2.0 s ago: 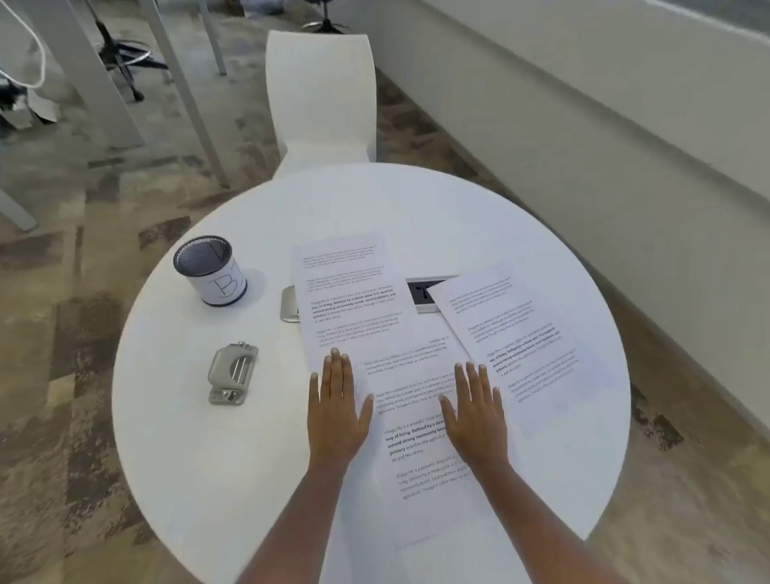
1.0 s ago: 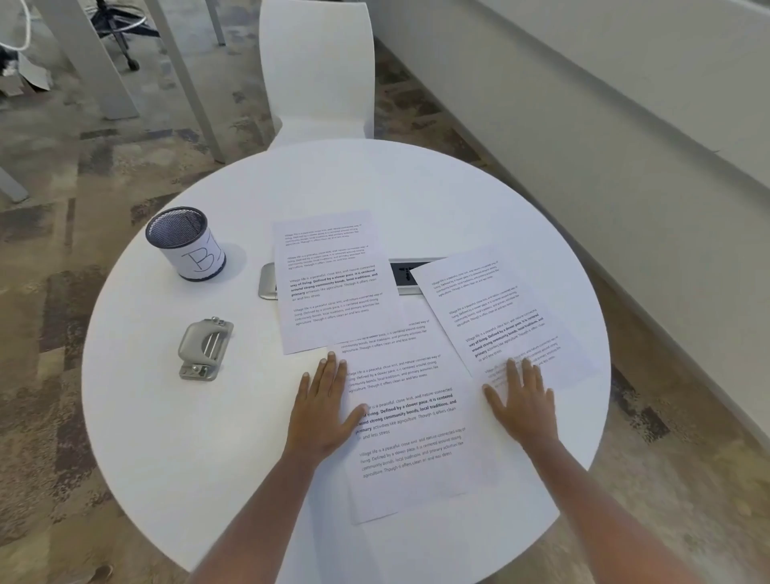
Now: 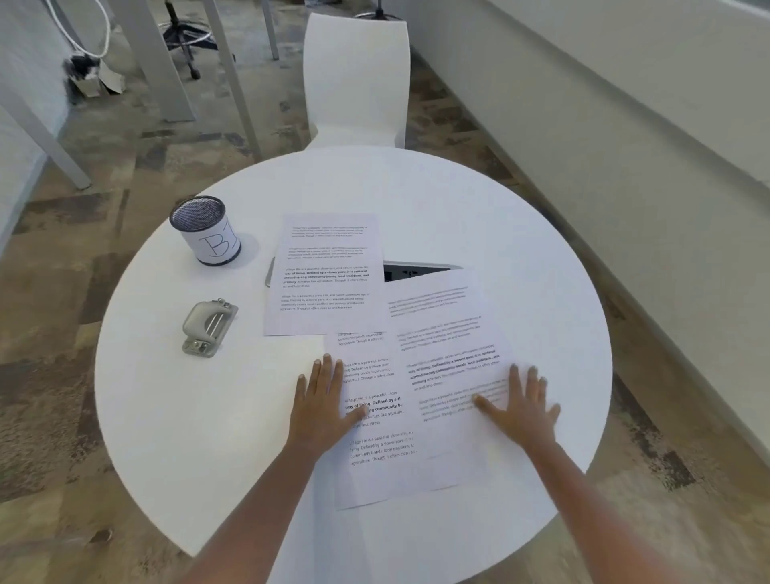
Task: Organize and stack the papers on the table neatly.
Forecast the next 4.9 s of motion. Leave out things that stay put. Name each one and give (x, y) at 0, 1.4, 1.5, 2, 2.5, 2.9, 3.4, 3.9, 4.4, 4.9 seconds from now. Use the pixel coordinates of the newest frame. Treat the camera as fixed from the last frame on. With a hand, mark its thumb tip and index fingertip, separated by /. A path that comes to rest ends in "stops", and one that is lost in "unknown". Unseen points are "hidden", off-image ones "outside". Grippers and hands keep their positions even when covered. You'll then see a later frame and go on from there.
printed paper sheet: (326, 272) (332, 302) (325, 302) (339, 304) (338, 303) (341, 303) (347, 296) (349, 284) (350, 147) (350, 180)
printed paper sheet: (451, 355) (406, 373) (404, 373) (396, 380) (400, 381) (400, 382) (413, 381) (372, 367) (382, 297) (375, 322)
printed paper sheet: (379, 409) (345, 434) (346, 439) (391, 484) (393, 485) (397, 484) (414, 476) (356, 449) (346, 348) (347, 392)
left hand: (368, 408)/(335, 356) (338, 414)/(335, 383) (334, 403)/(336, 383) (337, 365)/(319, 370) (334, 364)/(320, 373) (336, 367)/(323, 376) (326, 358)/(313, 369) (313, 304)/(310, 285) (315, 245)/(311, 220) (301, 252)/(299, 232)
right hand: (475, 395)/(517, 364) (382, 405)/(415, 364) (395, 391)/(421, 361) (433, 363)/(460, 371) (419, 340)/(442, 351) (402, 337)/(404, 349) (438, 348)/(435, 345) (444, 296)/(434, 299) (461, 235)/(466, 218) (442, 271)/(444, 253)

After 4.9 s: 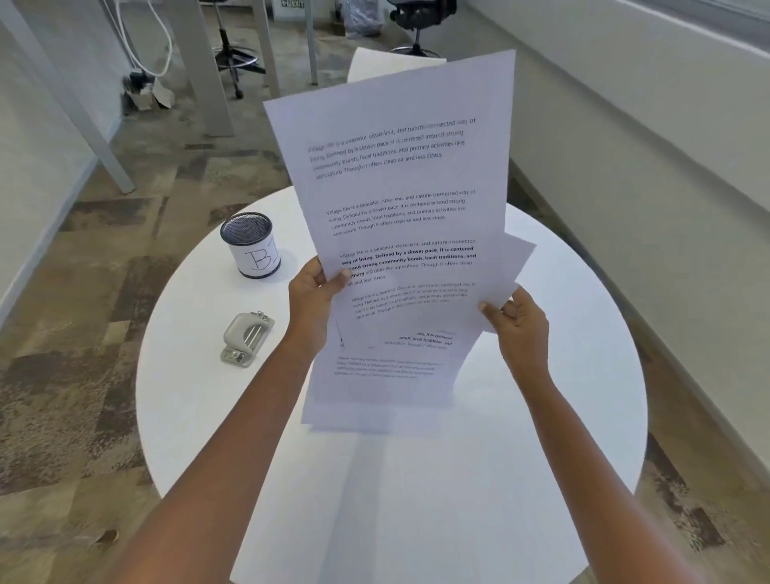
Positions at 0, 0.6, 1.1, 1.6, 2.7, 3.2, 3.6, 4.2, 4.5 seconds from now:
printed paper sheet: (403, 211) (387, 285) (398, 304) (408, 225) (413, 303) (428, 300) (431, 316) (423, 329) (419, 340)
printed paper sheet: (415, 349) (406, 405) (380, 406) (415, 359) hidden hidden hidden hidden hidden
printed paper sheet: (379, 415) (404, 472) (366, 474) (403, 405) hidden hidden hidden hidden hidden
left hand: (349, 275)/(350, 256) (345, 323)/(340, 312) (351, 313)/(349, 295) (356, 278)/(350, 246) (356, 302)/(353, 283) (339, 274)/(282, 213) (355, 295)/(358, 299) (343, 327)/(341, 313) (334, 341)/(332, 326)
right hand: (484, 304)/(487, 287) (468, 343)/(478, 333) (451, 369)/(459, 364) (470, 291)/(470, 293) (463, 336)/(458, 330) (519, 279)/(502, 277) (518, 283)/(518, 288) (504, 348)/(503, 331) (500, 364)/(494, 352)

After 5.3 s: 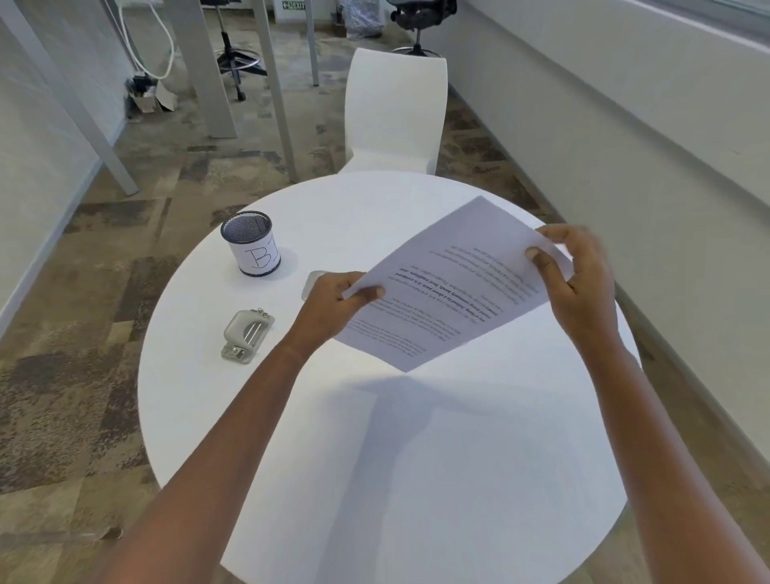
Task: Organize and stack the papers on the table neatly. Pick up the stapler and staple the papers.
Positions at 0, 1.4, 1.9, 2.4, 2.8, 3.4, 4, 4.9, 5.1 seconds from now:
printed paper sheet: (443, 287) (427, 307) (445, 316) (437, 316) (435, 320) (453, 312) (429, 305) (405, 334) (405, 343)
left hand: (379, 288)/(383, 291) (362, 311)/(348, 278) (371, 289)/(383, 280) (350, 288)/(357, 284) (343, 324)/(346, 308) (349, 285)/(309, 234) (379, 294)/(393, 289) (351, 326)/(358, 319) (337, 333)/(344, 325)
right hand: (537, 247)/(533, 232) (500, 330)/(497, 340) (521, 281)/(502, 280) (520, 330)/(539, 311) (525, 340)/(525, 345) (551, 286)/(542, 285) (530, 233)/(530, 206) (456, 361)/(446, 349) (451, 367)/(442, 357)

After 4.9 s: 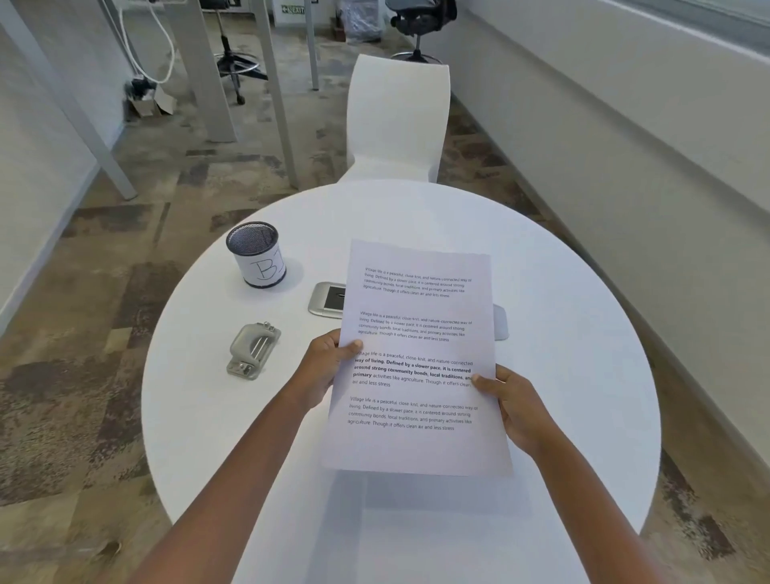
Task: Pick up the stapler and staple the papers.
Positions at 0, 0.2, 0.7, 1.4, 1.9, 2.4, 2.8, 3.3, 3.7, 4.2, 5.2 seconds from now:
printed paper sheet: (417, 352) (417, 360) (413, 389) (410, 387) (422, 362) (427, 365) (428, 367) (434, 373) (431, 373) (428, 375) (477, 385)
gray metal hole punch: (253, 349) (253, 349) (253, 345) (274, 339) (321, 338) (334, 347) (344, 357) (349, 359) (350, 361) (351, 363) (315, 360)
left hand: (362, 344)/(369, 336) (348, 350)/(354, 342) (237, 340)/(224, 332) (277, 335)/(260, 338) (318, 332)/(325, 337) (334, 340)/(345, 339) (343, 352)/(349, 351) (347, 352)/(352, 356) (347, 356)/(349, 357) (349, 357)/(351, 359) (315, 351)/(316, 355)
right hand: (470, 380)/(459, 368) (464, 386)/(455, 375) (457, 415)/(451, 403) (450, 414)/(444, 402) (467, 388)/(461, 375) (479, 388)/(469, 375) (480, 392)/(470, 379) (484, 401)/(477, 387) (481, 402)/(473, 389) (479, 401)/(472, 388) (522, 417)/(517, 403)

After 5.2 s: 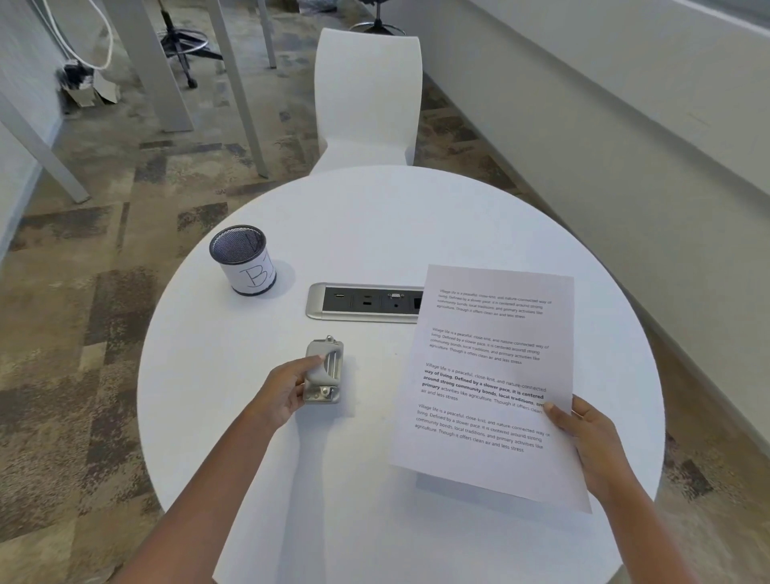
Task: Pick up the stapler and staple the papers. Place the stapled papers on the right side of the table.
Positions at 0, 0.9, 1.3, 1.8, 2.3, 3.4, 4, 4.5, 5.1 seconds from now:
printed paper sheet: (493, 379) (483, 382) (486, 385) (495, 391) (500, 395) (567, 403) (554, 399) (554, 400) (553, 387)
gray metal hole punch: (322, 370) (275, 359) (275, 356) (280, 348) (272, 362) stops
left hand: (322, 360)/(324, 364) (277, 350)/(277, 345) (277, 360)/(260, 348) (277, 352)/(262, 330) (412, 392)/(416, 388) (498, 400)/(503, 405) (493, 398)/(487, 390) (487, 397)/(478, 384) (383, 418)/(391, 392)
right hand: (542, 408)/(536, 394) (532, 410)/(527, 397) (534, 413)/(528, 399) (545, 421)/(539, 407) (557, 433)/(546, 414) (623, 417)/(620, 409) (612, 413)/(612, 404) (614, 415)/(623, 398) (507, 417)/(499, 411)

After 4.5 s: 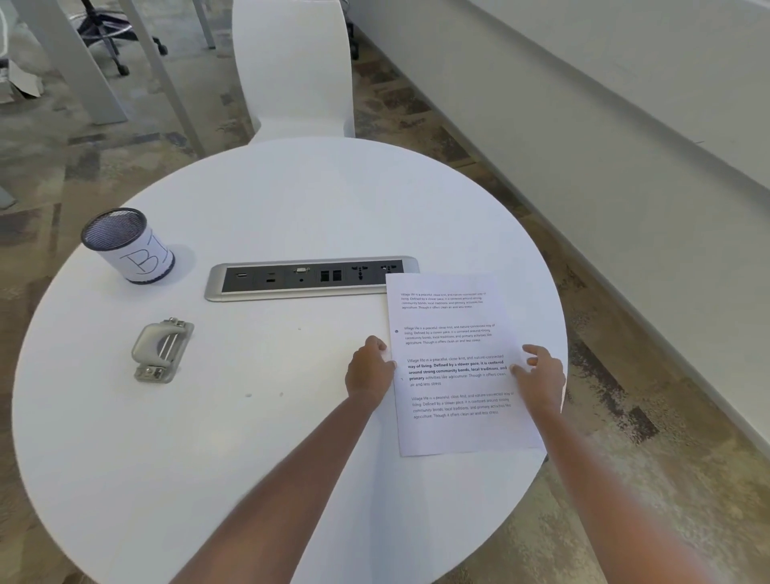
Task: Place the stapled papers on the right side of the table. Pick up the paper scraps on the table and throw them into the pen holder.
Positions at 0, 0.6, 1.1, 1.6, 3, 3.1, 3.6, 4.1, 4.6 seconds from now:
tiny paper scrap: (249, 395) (249, 395) (249, 395) (244, 393) (243, 395) (239, 387) (121, 231) (114, 219) hidden
left hand: (389, 362)/(382, 350) (279, 394)/(286, 366) (153, 387)/(139, 359) (137, 369)/(131, 371) (127, 383)/(127, 373) (125, 381)/(129, 372) (118, 373)/(128, 359) (121, 374)/(130, 360) (127, 386)/(124, 374)
right hand: (516, 367)/(527, 349) (407, 379)/(401, 374) (273, 388)/(269, 379) (252, 396)/(252, 397) (273, 406)/(258, 400) (260, 391)/(253, 387) (116, 219)/(126, 224) (118, 215)/(126, 221) (265, 295)/(263, 301)

